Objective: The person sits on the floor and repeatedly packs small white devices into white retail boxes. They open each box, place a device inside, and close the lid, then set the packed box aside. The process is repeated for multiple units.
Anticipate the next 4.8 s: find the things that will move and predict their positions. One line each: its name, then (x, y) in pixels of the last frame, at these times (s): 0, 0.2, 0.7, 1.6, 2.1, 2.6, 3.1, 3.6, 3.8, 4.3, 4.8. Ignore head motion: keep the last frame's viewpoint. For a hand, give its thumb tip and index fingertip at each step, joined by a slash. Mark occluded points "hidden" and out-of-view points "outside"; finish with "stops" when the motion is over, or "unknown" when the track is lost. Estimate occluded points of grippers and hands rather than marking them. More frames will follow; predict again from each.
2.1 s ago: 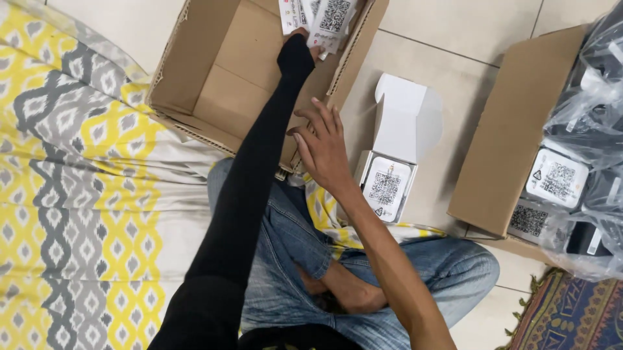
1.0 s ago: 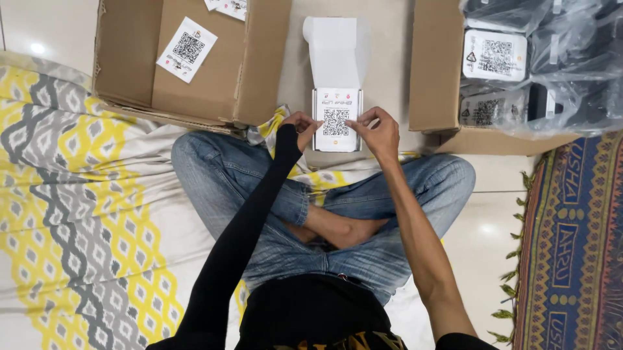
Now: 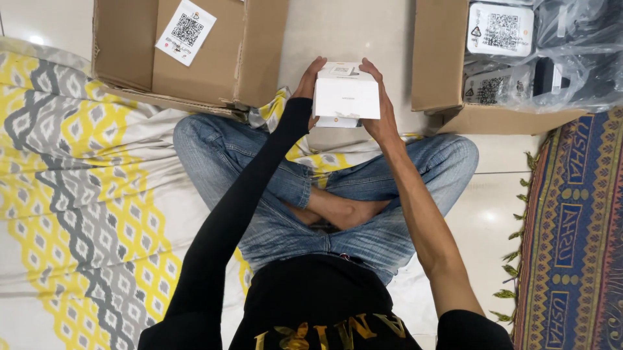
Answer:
white retail box: (345, 95) (344, 111) (339, 106) (343, 58) hidden hidden hidden hidden hidden hidden hidden
white retail box: hidden hidden hidden (14, 275) (14, 275) (37, 266) (140, 294) (338, 149) (344, 130) (342, 129) (348, 138)
left hand: (325, 104)/(321, 61) (324, 137)/(322, 86) (315, 137)/(309, 107) (323, 125)/(323, 105) (170, 199)/(166, 180) (15, 266)/outside (161, 285)/(141, 284) (334, 175)/(310, 139) (346, 148)/(319, 125) (327, 170)/(347, 129) (347, 90)/(346, 59)
right hand: (354, 95)/(364, 64) (350, 142)/(366, 83) (360, 135)/(366, 110) (344, 124)/(343, 97) (250, 163)/(243, 158) (202, 255)/(198, 248) (169, 269)/(160, 238) (365, 157)/(368, 138) (368, 138)/(367, 124) (367, 178)/(355, 167) (347, 167)/(342, 138)

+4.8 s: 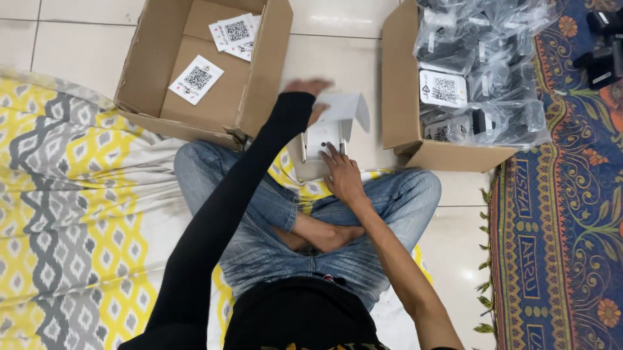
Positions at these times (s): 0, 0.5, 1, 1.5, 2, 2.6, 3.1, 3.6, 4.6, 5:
white retail box: (325, 138) (321, 126) (327, 125) (331, 128) (331, 128) (333, 127) (335, 127) (332, 134) stops
plastic-wrapped QR device: (443, 88) (443, 88) (443, 88) (443, 88) (443, 88) (443, 88) (443, 88) (443, 88) (459, 69) (451, 67)
left hand: (326, 106)/(325, 82) (310, 154)/(321, 138) (324, 139)/(328, 122) (327, 141)/(330, 125) (331, 138)/(329, 129) (331, 133)/(333, 125) (338, 147)/(337, 123) (324, 147)/(330, 113) (365, 138)/(374, 114) (366, 146)/(379, 112)
right hand: (326, 178)/(322, 152) (329, 176)/(326, 152) (332, 168)/(329, 153) (333, 166)/(331, 159) (333, 170)/(330, 152) (332, 169)/(330, 150) (331, 174)/(334, 158) (341, 147)/(340, 112) (450, 89)/(464, 79) (460, 81)/(466, 70)

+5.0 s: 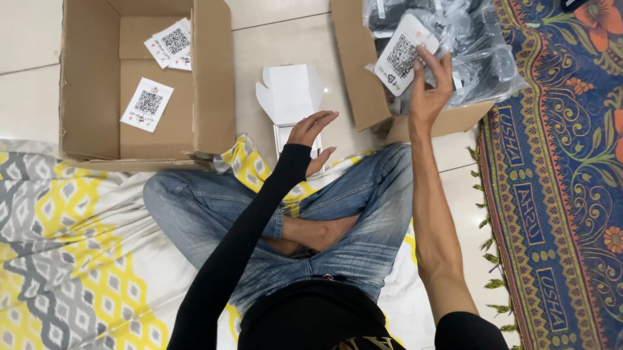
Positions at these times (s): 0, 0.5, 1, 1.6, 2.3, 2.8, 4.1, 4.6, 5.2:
white retail box: (296, 139) (296, 139) (296, 139) (296, 139) (296, 139) (292, 146) (299, 147) (286, 92) hidden
QR code card: (147, 104) (147, 104) (147, 104) (168, 100) (295, 143) (293, 152) hidden hidden hidden
plastic-wrapped QR device: (405, 54) (297, 166) (292, 153) (278, 149) hidden hidden hidden hidden hidden
left hand: (330, 152)/(336, 115) (299, 193)/(271, 146) (292, 176)/(284, 143) (177, 114)/(142, 84) (285, 150)/(280, 153) (275, 112)/(270, 93) (291, 184)/(280, 157) (294, 179)/(294, 153) (285, 200)/(283, 174)
right hand: (420, 65)/(425, 53) (313, 161)/(316, 140) (306, 165)/(315, 132) (175, 136)/(164, 124) (303, 149)/(311, 155) (301, 116)/(322, 86) (316, 181)/(322, 152) (308, 159)/(303, 150) (291, 197)/(282, 181)

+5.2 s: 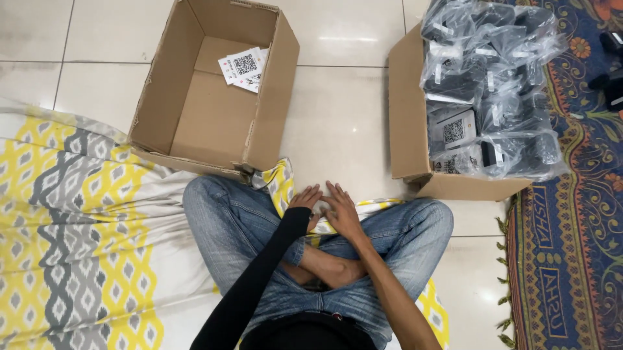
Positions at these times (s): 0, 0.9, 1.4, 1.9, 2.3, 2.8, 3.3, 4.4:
white retail box: hidden hidden hidden hidden hidden (60, 295) (60, 295) (114, 298)
plastic-wrapped QR device: (523, 154) (521, 152) (350, 241) (331, 294) (347, 294) (355, 190) (358, 177) (370, 154)
left hand: (318, 219)/(320, 194) (399, 227)/(417, 211) (360, 251)/(366, 213) (314, 280)/(313, 270) (325, 315)/(330, 295) (352, 218)/(337, 184) (295, 224)/(289, 198) (118, 323)/(125, 310)
right hand: (326, 215)/(320, 199) (510, 169)/(524, 152) (396, 242)/(386, 234) (317, 292)/(309, 261) (344, 328)/(335, 282) (365, 190)/(367, 177) (318, 209)/(319, 190) (150, 287)/(142, 269)

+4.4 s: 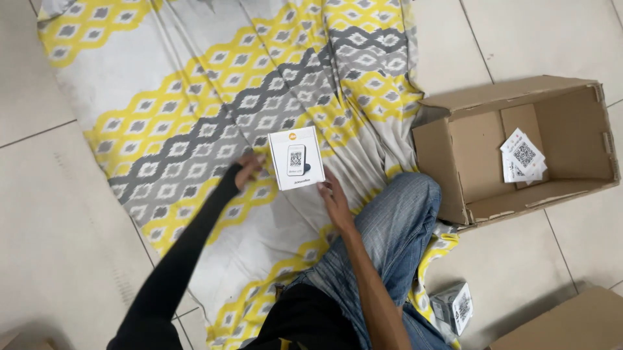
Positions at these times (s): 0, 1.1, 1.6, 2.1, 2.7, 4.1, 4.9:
white retail box: (297, 157) (465, 289) (485, 296) (486, 296) (489, 301) (485, 293) (475, 295)
left hand: (258, 158)/(262, 154) (448, 285)/(441, 262) (457, 298)/(495, 317) (451, 294)/(497, 311) (451, 312)/(501, 322) (444, 288)/(467, 284) (447, 287)/(477, 289)
right hand: (321, 186)/(327, 167) (472, 320)/(469, 305) (473, 324)/(464, 308) (461, 318)/(462, 306) (459, 320)/(457, 308) (452, 321)/(471, 309) (454, 317)/(462, 308)

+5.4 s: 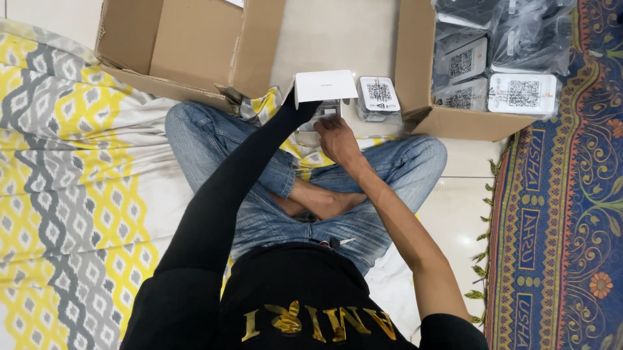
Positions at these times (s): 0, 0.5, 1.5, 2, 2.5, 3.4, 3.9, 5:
left hand: (323, 95)/(323, 84) (321, 99)/(323, 88) (322, 98)/(324, 86) (321, 107)/(326, 89) (324, 97)/(322, 82) (315, 107)/(320, 87) (312, 104)/(318, 89) (318, 116)/(321, 93)

